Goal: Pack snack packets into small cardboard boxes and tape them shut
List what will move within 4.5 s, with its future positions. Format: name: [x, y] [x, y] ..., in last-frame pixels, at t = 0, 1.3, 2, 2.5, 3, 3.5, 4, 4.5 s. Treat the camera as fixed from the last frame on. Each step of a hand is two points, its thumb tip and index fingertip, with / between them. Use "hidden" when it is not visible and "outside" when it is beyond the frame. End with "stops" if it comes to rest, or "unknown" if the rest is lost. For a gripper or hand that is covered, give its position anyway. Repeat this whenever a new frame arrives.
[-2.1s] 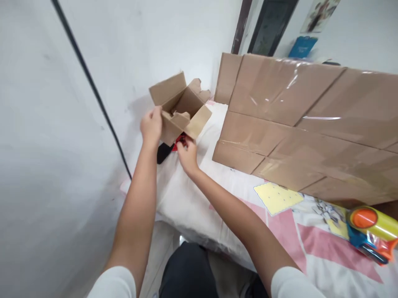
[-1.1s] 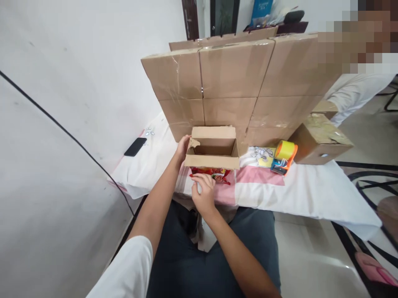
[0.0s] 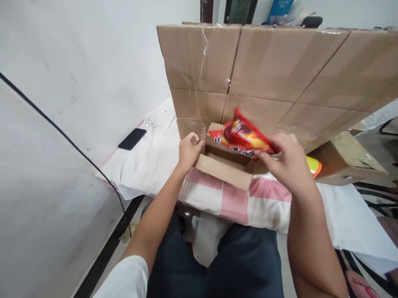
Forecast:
small cardboard box with taped flaps: [225, 161] [232, 156] [235, 158] [239, 159] [241, 160] stops
orange and blue tape dispenser with yellow roll: [313, 167] [313, 167] [313, 167] [313, 167] [298, 172] [293, 174] [298, 173] [294, 174]
left hand: [202, 142]/[197, 144] [207, 152]/[206, 146] [217, 151]/[220, 151] [230, 161]/[231, 156] [232, 161]/[234, 155] [237, 163]/[238, 157] [237, 164]/[238, 156] [242, 165]/[240, 158]
right hand: [257, 150]/[258, 147] [261, 158]/[253, 151] [263, 156]/[260, 147] [315, 171]/[328, 170] [300, 171]/[312, 169] [297, 167]/[301, 166] [307, 166]/[307, 165] [306, 168]/[303, 165]

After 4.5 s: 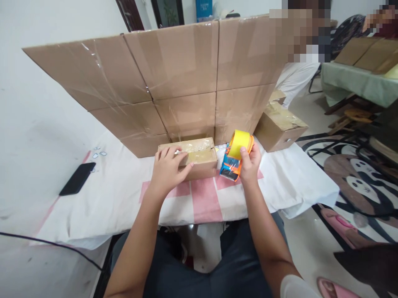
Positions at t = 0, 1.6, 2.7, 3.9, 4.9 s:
orange and blue tape dispenser with yellow roll: [236, 155] [235, 152] hidden [235, 172] [236, 167]
left hand: [192, 163]/[190, 157] [274, 295]/[266, 294] [236, 199]/[239, 204] [232, 202]/[229, 207] [230, 196]/[230, 201]

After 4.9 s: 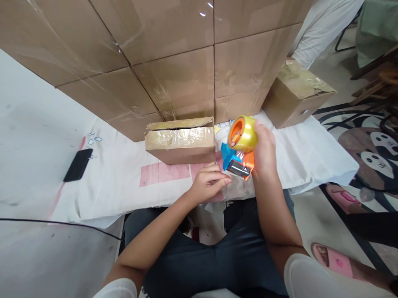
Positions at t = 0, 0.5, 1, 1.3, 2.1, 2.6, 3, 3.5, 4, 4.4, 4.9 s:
small cardboard box with taped flaps: [181, 141] [181, 141] [181, 141] [181, 141] [181, 141] [182, 140] [176, 141] [177, 141] [177, 141] [177, 140] [168, 140]
orange and blue tape dispenser with yellow roll: [239, 147] [257, 130] [286, 127] [255, 137] [226, 141] stops
strip of clear tape: hidden [235, 174] [221, 166] [219, 160] [202, 157] [194, 157] [182, 137] [184, 136] [183, 134] [183, 132] [172, 135]
left hand: [231, 180]/[232, 184] [233, 180]/[233, 186] [224, 171]/[224, 175] [222, 163]/[224, 169] [202, 160]/[201, 167] [185, 154]/[177, 130] [183, 155]/[172, 130] [184, 156]/[183, 136] [184, 155]/[184, 137] [183, 155]/[174, 132] [187, 158]/[159, 134]
right hand: [261, 115]/[249, 126] [272, 124]/[268, 123] [329, 104]/[300, 120] [262, 120]/[260, 124] [205, 155]/[203, 159] [202, 146]/[206, 154] [175, 120]/[184, 125] [179, 121]/[182, 125] [184, 123]/[180, 125] [179, 119]/[180, 122] [167, 122]/[169, 127]

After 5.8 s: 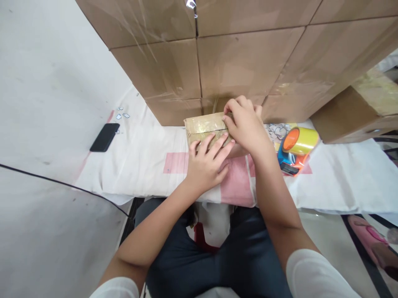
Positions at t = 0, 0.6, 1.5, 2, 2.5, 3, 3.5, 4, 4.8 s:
small cardboard box with taped flaps: [216, 135] [234, 131] [233, 130] [231, 128] [230, 127] [233, 127] [232, 125] [239, 123] [238, 124]
orange and blue tape dispenser with yellow roll: [297, 149] [297, 149] [348, 145] [329, 149] stops
left hand: [228, 163]/[233, 141] [230, 150]/[230, 135] [223, 146]/[221, 136] [221, 146]/[220, 135] [218, 143]/[218, 131] [219, 143]/[219, 131] [218, 140]/[216, 131] stops
right hand: [227, 116]/[222, 115] [297, 114]/[293, 104] [303, 130]/[297, 122] [280, 135]/[275, 135] [262, 133]/[260, 133] [258, 138]/[250, 131] [255, 142]/[256, 131] [253, 142]/[254, 133] [248, 139]/[249, 130]

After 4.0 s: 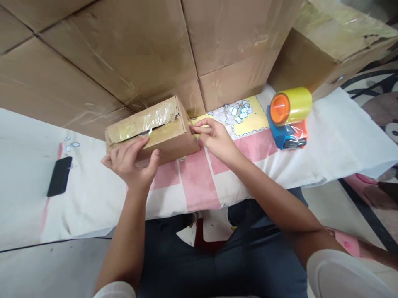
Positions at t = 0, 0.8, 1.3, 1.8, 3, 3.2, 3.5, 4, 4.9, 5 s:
small cardboard box with taped flaps: [151, 132] [150, 133] [151, 134] [155, 135] [152, 142] [152, 144] [153, 143] [154, 142] [380, 56] outside
left hand: [157, 150]/[149, 141] [157, 151]/[148, 141] [158, 152]/[149, 142] [154, 151]/[150, 142] [138, 159]/[145, 152] [133, 160]/[144, 155] [133, 159]/[143, 153] [131, 160]/[142, 155] [112, 152]/[118, 137] [113, 152]/[118, 137]
right hand: [199, 139]/[196, 129] [192, 137]/[191, 127] [193, 128]/[196, 123] [191, 130]/[191, 126] [190, 143]/[190, 144] [190, 150]/[191, 148] [193, 147]/[196, 142] [191, 154]/[192, 145] unknown

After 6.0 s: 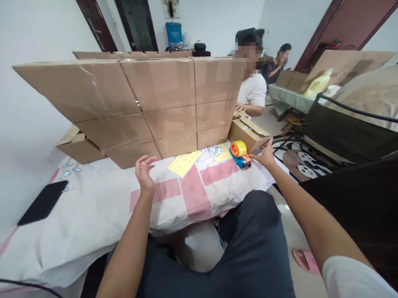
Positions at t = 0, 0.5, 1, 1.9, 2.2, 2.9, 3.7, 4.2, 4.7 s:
small cardboard box with tabbed flaps: [81, 146] [81, 146] [68, 140] [41, 155] outside [167, 181] [172, 179] [177, 185] [175, 178]
pink and white soft packet: hidden [84, 148] [95, 140] [96, 166] [86, 178] [205, 132] [184, 144] [176, 156] [183, 150]
left hand: [143, 162]/[147, 157] [96, 165]/[99, 165] [93, 149]/[59, 152] [68, 165]/[8, 166] [47, 210]/outside [147, 207]/[128, 173] [159, 172]/[155, 166] [161, 170]/[161, 170] [153, 172]/[148, 178]
right hand: [248, 156]/[273, 138] [203, 139]/[203, 138] [95, 156]/[95, 150] [81, 180]/[96, 154] [74, 187]/[100, 161] [223, 126]/[195, 130] [188, 168]/[197, 133] [186, 175]/[190, 140] [189, 169]/[195, 136]

